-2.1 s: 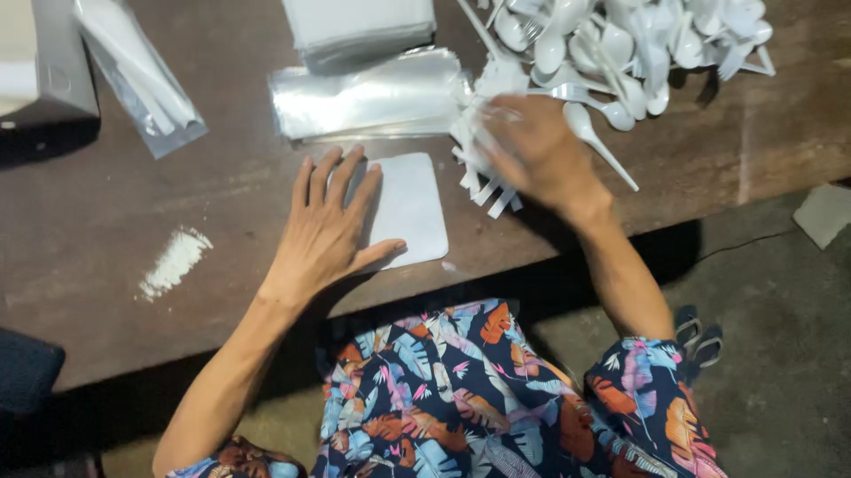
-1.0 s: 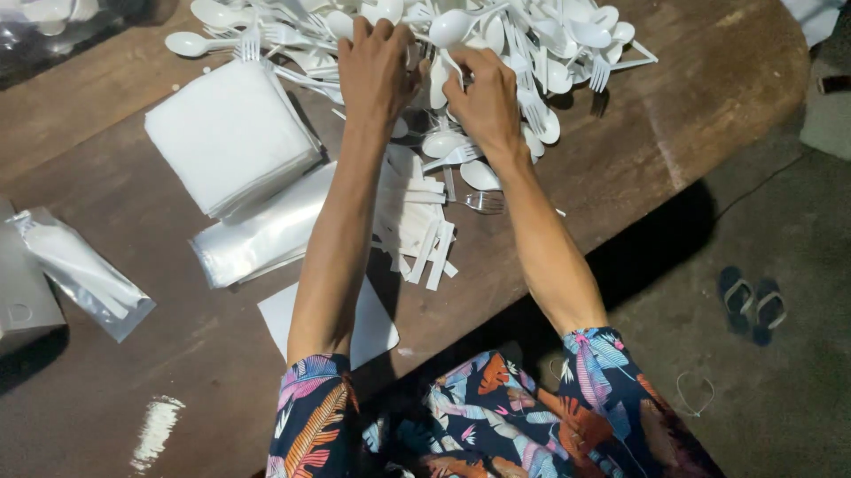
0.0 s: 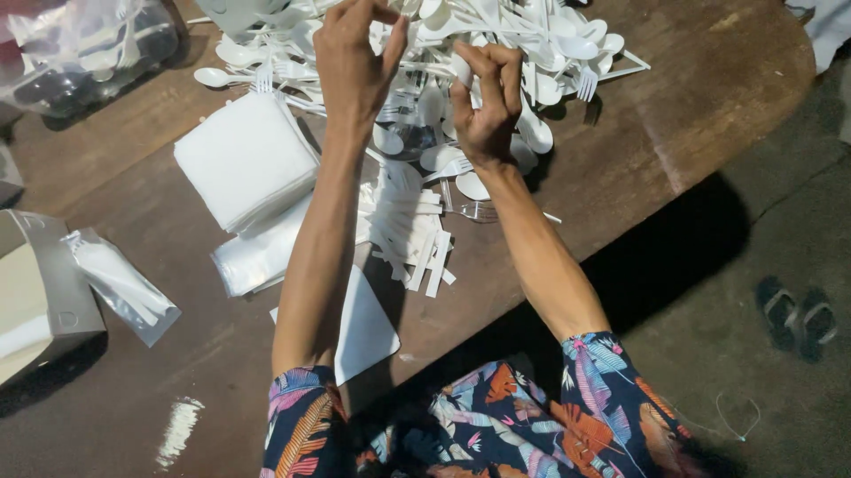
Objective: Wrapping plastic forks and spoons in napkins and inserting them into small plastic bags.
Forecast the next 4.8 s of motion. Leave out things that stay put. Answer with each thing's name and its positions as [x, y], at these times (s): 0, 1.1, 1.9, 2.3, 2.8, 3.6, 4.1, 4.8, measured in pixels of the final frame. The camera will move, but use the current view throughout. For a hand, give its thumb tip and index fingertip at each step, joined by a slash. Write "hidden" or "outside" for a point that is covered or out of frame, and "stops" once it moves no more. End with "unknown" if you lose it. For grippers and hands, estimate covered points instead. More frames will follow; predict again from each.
white paper napkin: [346, 325] [346, 325] [346, 325] [346, 325] [346, 325] [334, 322] [332, 310] [340, 311]
white plastic fork and spoon pair: [463, 73] [425, 140] [338, 186] [290, 266] [319, 327] [315, 330] [309, 319] [320, 314]
left hand: [406, 19]/[392, 19] [395, 78]/[371, 64] [288, 159]/[286, 156] [240, 262]/[235, 266] [280, 315]/[278, 313] [271, 320]/[269, 319] [262, 308]/[261, 308] [269, 307]/[269, 303]
right hand: [463, 71]/[461, 44] [417, 90]/[401, 76] [352, 190]/[345, 172] [322, 275]/[318, 254] [337, 343]/[354, 315] [346, 279]/[338, 274] [333, 275]/[313, 262] [321, 289]/[309, 266]

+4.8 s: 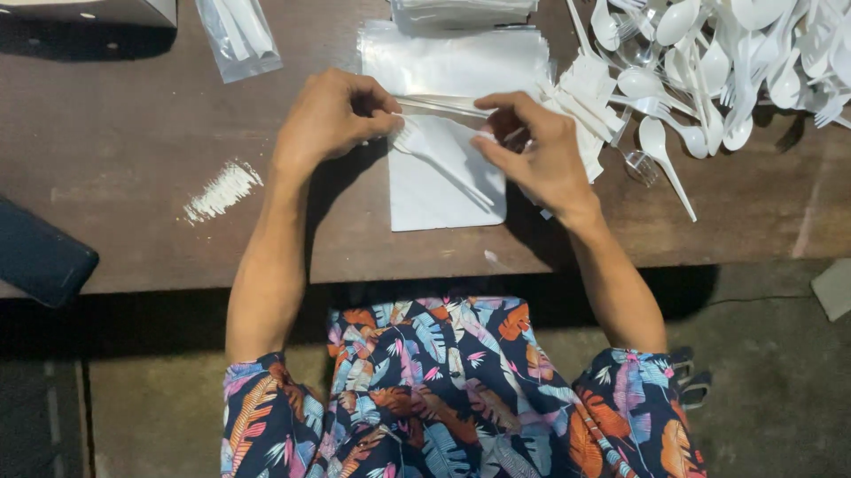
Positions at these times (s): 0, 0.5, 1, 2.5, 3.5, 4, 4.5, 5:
white paper napkin: [447, 174] [425, 186] [424, 182] [460, 113] [489, 55] [473, 112] [465, 74] [441, 32]
white plastic fork and spoon pair: [440, 166] [428, 162] [429, 160] [463, 72] [519, 11] [466, 79] [443, 51] [400, 19]
left hand: [394, 125]/[394, 120] [391, 121]/[396, 118] [434, 170]/[423, 108] [484, 84]/[474, 49] [423, 40]/[432, 19] [475, 101]/[483, 63] [458, 58]/[445, 46] [414, 8]/[408, 24]
right hand: [475, 142]/[480, 108] [424, 200]/[418, 180] [435, 208]/[430, 187] [481, 104]/[477, 86] [514, 69]/[516, 62] [483, 122]/[477, 109] [489, 81]/[485, 65] [505, 69]/[497, 69]

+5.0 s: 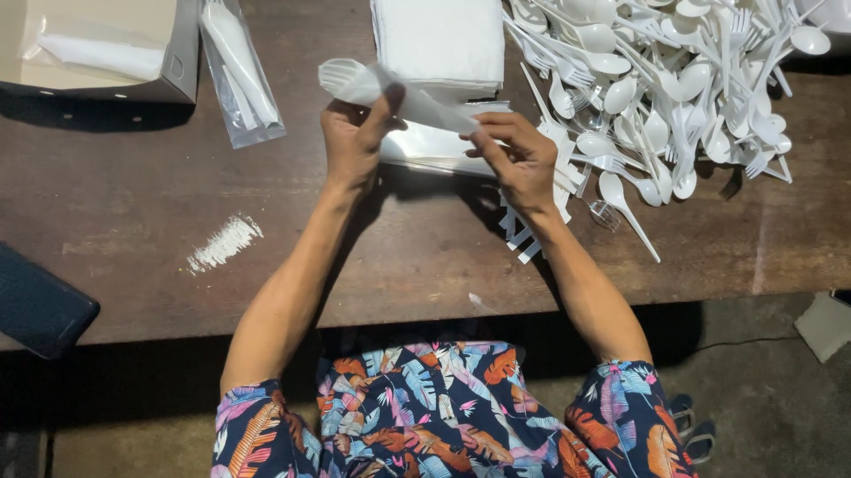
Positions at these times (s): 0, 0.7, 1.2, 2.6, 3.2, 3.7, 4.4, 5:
white paper napkin: [423, 106] [454, 127] [459, 138] [454, 168] [469, 146] [469, 164] [467, 162] [460, 160]
white plastic fork and spoon pair: [388, 97] [430, 123] [439, 129] [456, 144] [486, 125] [485, 140] [484, 138] [479, 137]
left hand: [399, 89]/[395, 100] [444, 125]/[429, 109] [445, 127]/[435, 116] [465, 150]/[447, 102] [484, 163]/[479, 155] [471, 141]/[470, 139] [477, 153]/[473, 141] [471, 147]/[470, 137]
right hand: [477, 135]/[471, 135] [472, 134]/[472, 146] [486, 122]/[481, 148] [453, 166]/[451, 152] [477, 136]/[482, 138] [502, 120]/[502, 120] [496, 117]/[498, 118] [492, 117]/[495, 121]

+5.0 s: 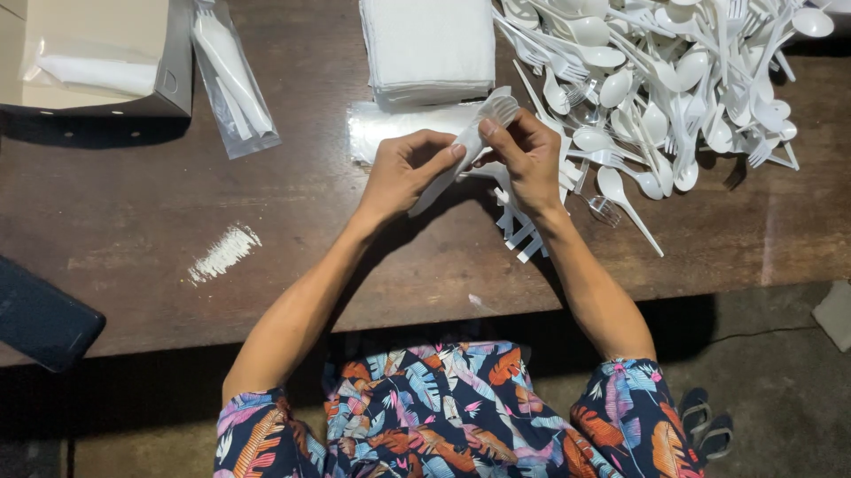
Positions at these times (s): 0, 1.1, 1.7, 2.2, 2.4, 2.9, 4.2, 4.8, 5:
white paper napkin: [452, 162] [505, 135] [455, 158] [454, 165] [454, 167] [477, 155] [549, 101] [555, 92] [550, 93]
white plastic fork and spoon pair: [471, 138] [530, 110] [472, 136] [471, 144] [470, 145] [495, 131] [580, 88] [588, 83] [589, 81]
small clear plastic bag: [425, 127] [425, 127] [425, 127] [425, 127] [425, 127] [425, 127] [458, 150] [433, 112] [423, 122]
left hand: [462, 149]/[462, 139] [475, 188]/[472, 168] [473, 152]/[467, 135] [460, 149]/[454, 138] [468, 154]/[461, 143] [485, 187]/[485, 174] [469, 182]/[446, 163] [451, 129]/[438, 97] [441, 126]/[437, 102]
right hand: [482, 118]/[486, 121] [534, 100]/[546, 87] [470, 132]/[485, 122] [479, 125]/[484, 121] [478, 128]/[480, 123] [485, 123]/[498, 107] [586, 73]/[589, 72] [605, 67]/[606, 69] [612, 65]/[610, 61]

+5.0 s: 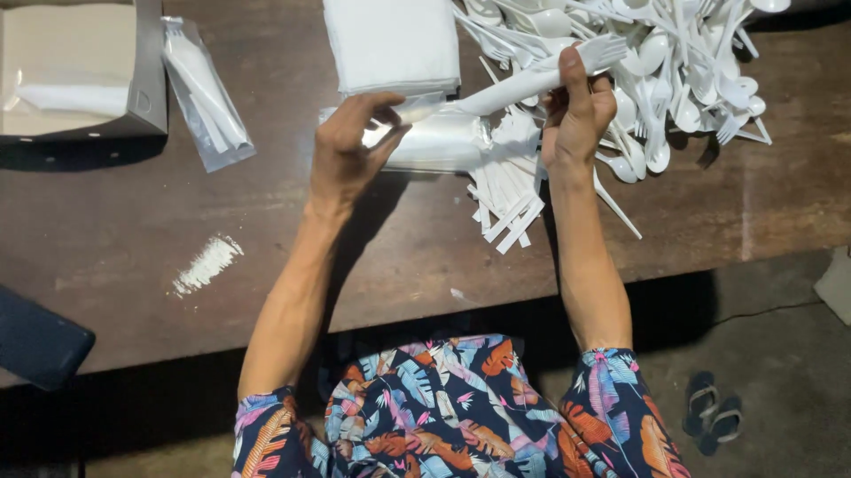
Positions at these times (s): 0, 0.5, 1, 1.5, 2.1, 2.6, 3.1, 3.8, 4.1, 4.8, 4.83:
white paper napkin: [516, 86] [509, 92] [507, 96] [488, 105] [483, 111] [507, 100] [482, 133] [493, 110] [491, 112] [458, 137] [457, 137]
white plastic fork and spoon pair: [552, 72] [541, 79] [538, 82] [520, 89] [513, 93] [541, 83] [506, 105] [526, 93] [520, 95] [485, 111] [484, 111]
small clear plastic bag: [386, 122] [377, 153] [385, 164] [403, 178] [403, 199] [403, 201] [372, 180] [377, 184] [386, 186] [394, 189] [394, 189]
left hand: [410, 126]/[402, 103] [416, 133]/[413, 106] [415, 134]/[410, 137] [443, 152]/[426, 130] [426, 142]/[430, 124] [426, 145]/[416, 131] [412, 126]/[404, 122] [416, 131]/[409, 125] [422, 142]/[403, 117] [432, 145]/[423, 143] [434, 149]/[425, 141]
right hand: [570, 55]/[571, 51] [551, 62]/[559, 66] [544, 67]/[551, 72] [522, 80]/[534, 72] [513, 81]/[525, 71] [550, 70]/[558, 57] [506, 91]/[508, 79] [536, 83]/[546, 68] [528, 89]/[541, 72] [481, 107]/[489, 92] [480, 107]/[488, 91]

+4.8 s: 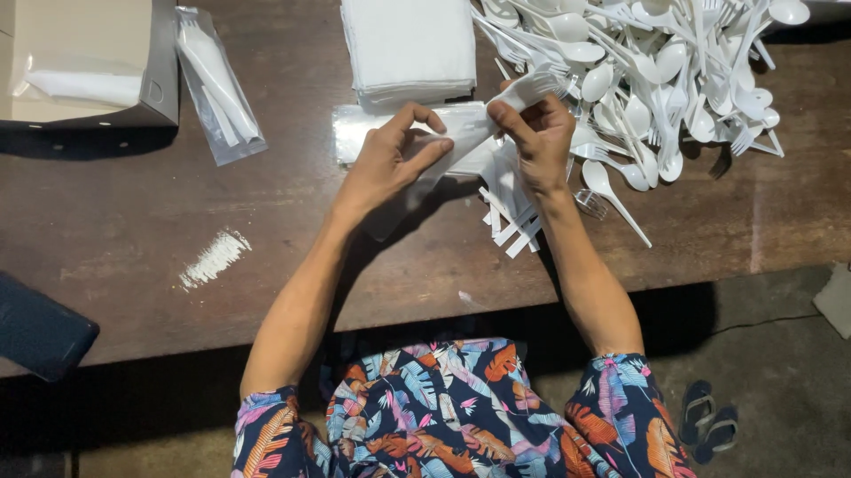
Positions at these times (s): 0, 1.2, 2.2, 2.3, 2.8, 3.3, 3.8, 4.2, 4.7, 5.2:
white paper napkin: [471, 135] [424, 157] [408, 183] [410, 181] [415, 175] [422, 165] [417, 171] [425, 178] stops
white plastic fork and spoon pair: [500, 110] [446, 137] [423, 162] [425, 160] [433, 158] [439, 148] [440, 153] [449, 161] stops
small clear plastic bag: [408, 186] [409, 173] [411, 177] [412, 175] [422, 165] [428, 156] [432, 159] [440, 168] stops
left hand: [450, 147]/[440, 138] [445, 144]/[433, 111] [448, 137]/[433, 101] [448, 144]/[433, 105] [443, 151]/[439, 135] [433, 136]/[434, 133] [436, 140]/[436, 138] [443, 147]/[445, 144] stops
right hand: [497, 106]/[505, 90] [489, 111]/[488, 106] [459, 130]/[463, 124] [462, 127]/[466, 123] [470, 119]/[479, 116] [481, 112]/[492, 105] [514, 136]/[522, 132] [519, 156]/[520, 143] [529, 135]/[527, 124] [529, 138]/[523, 125]

